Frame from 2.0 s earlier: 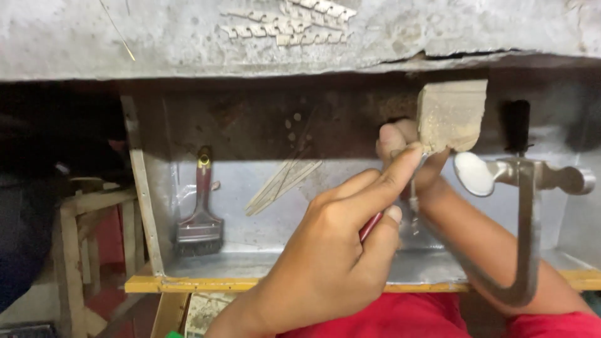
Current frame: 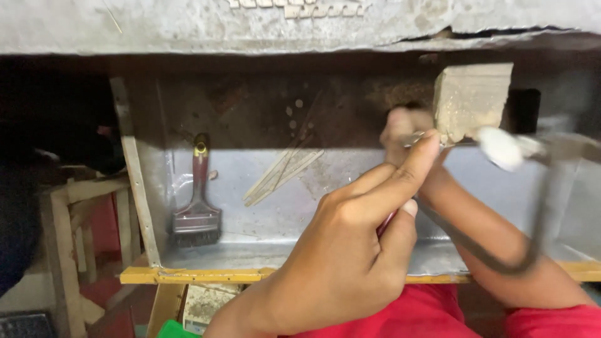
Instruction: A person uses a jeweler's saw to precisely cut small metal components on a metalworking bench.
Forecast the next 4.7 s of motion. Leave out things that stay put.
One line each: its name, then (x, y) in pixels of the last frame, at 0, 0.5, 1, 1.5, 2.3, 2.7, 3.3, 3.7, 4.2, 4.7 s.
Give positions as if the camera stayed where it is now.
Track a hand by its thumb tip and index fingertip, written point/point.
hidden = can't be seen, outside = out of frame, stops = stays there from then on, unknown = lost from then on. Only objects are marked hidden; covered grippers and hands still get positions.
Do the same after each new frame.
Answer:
jeweler's saw: (543, 192) (490, 180) (563, 223) (472, 177) (482, 178) (500, 242) (545, 193) (588, 208) (572, 215) (555, 220)
red-handled holding tool: (385, 223) (381, 220) (380, 223) (381, 218) (377, 220) (378, 219) (380, 217) (379, 215) (369, 205) (367, 201)
small metal ring: (416, 140) (405, 146) (422, 136) (410, 143) (414, 140) (425, 142) (443, 144) (440, 142) (439, 140) (444, 135)
left hand: (404, 206)/(438, 136) (400, 205)/(432, 139) (403, 207)/(438, 137) (400, 207)/(433, 141) (394, 207)/(433, 141) (393, 211)/(433, 137) (404, 200)/(435, 139) (406, 198)/(436, 133) (400, 191)/(436, 132) (400, 188)/(437, 130)
right hand: (409, 123)/(412, 147) (385, 135)/(409, 152) (400, 121)/(417, 145) (391, 138)/(402, 133) (396, 133)/(411, 141) (439, 140)/(425, 162) (394, 133)/(412, 151) (386, 132)/(423, 150) (388, 123)/(412, 151) (386, 128)/(401, 144)

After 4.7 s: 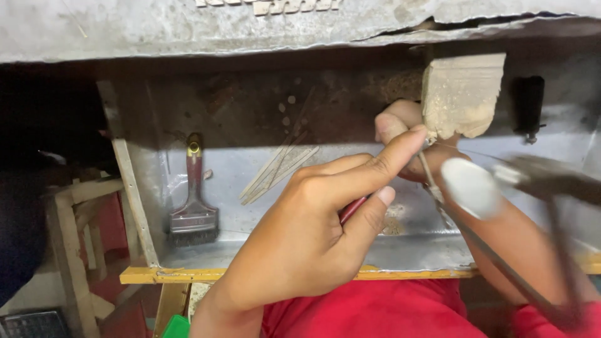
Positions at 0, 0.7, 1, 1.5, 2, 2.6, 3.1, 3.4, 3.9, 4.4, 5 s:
jeweler's saw: (554, 221) (548, 223) (572, 236) (483, 175) (479, 190) (462, 180) (517, 195) (537, 188) (554, 188) (484, 177) (536, 198)
red-handled holding tool: (352, 208) (355, 214) (357, 217) (356, 218) (357, 220) (355, 217) (356, 218) (365, 226) (368, 230) (376, 235) (376, 237)
small metal ring: (429, 139) (428, 140) (428, 141) hidden hidden hidden (426, 141) (427, 145) (430, 149) (393, 155) (403, 143)
left hand: (386, 194)/(422, 133) (386, 199)/(422, 135) (386, 200)/(422, 136) (388, 202)/(419, 138) (382, 203)/(422, 139) (380, 204)/(422, 148) (384, 204)/(425, 139) (395, 209)/(422, 140) (400, 209)/(422, 143) stops
right hand: (378, 127)/(394, 144) (388, 120)/(392, 145) (388, 124)/(392, 143) (377, 121)/(393, 149) (378, 126)/(383, 140) (373, 129)/(390, 148) (379, 127)/(381, 137) (382, 127)/(382, 145) (378, 130)/(402, 158) (382, 125)/(381, 144) (397, 121)/(395, 138)

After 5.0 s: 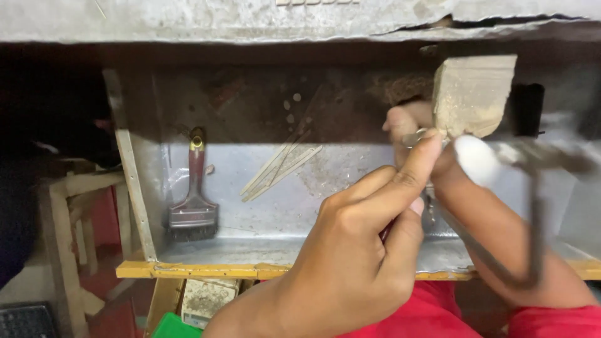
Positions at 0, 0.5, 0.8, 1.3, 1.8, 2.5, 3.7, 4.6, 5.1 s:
jeweler's saw: (536, 202) (475, 173) (472, 174) (517, 209) (489, 178) (499, 175) (469, 165) (469, 170) (528, 183)
small metal ring: (415, 139) (407, 150) (409, 147) (419, 138) (416, 144) (414, 143) hidden hidden hidden
right hand: (402, 123)/(399, 140) (384, 129)/(383, 146) (383, 126)/(383, 142) (389, 127)/(388, 144) (384, 120)/(383, 139) (388, 116)/(383, 138) (380, 131)/(382, 147) (387, 125)/(383, 139) (389, 116)/(383, 134)

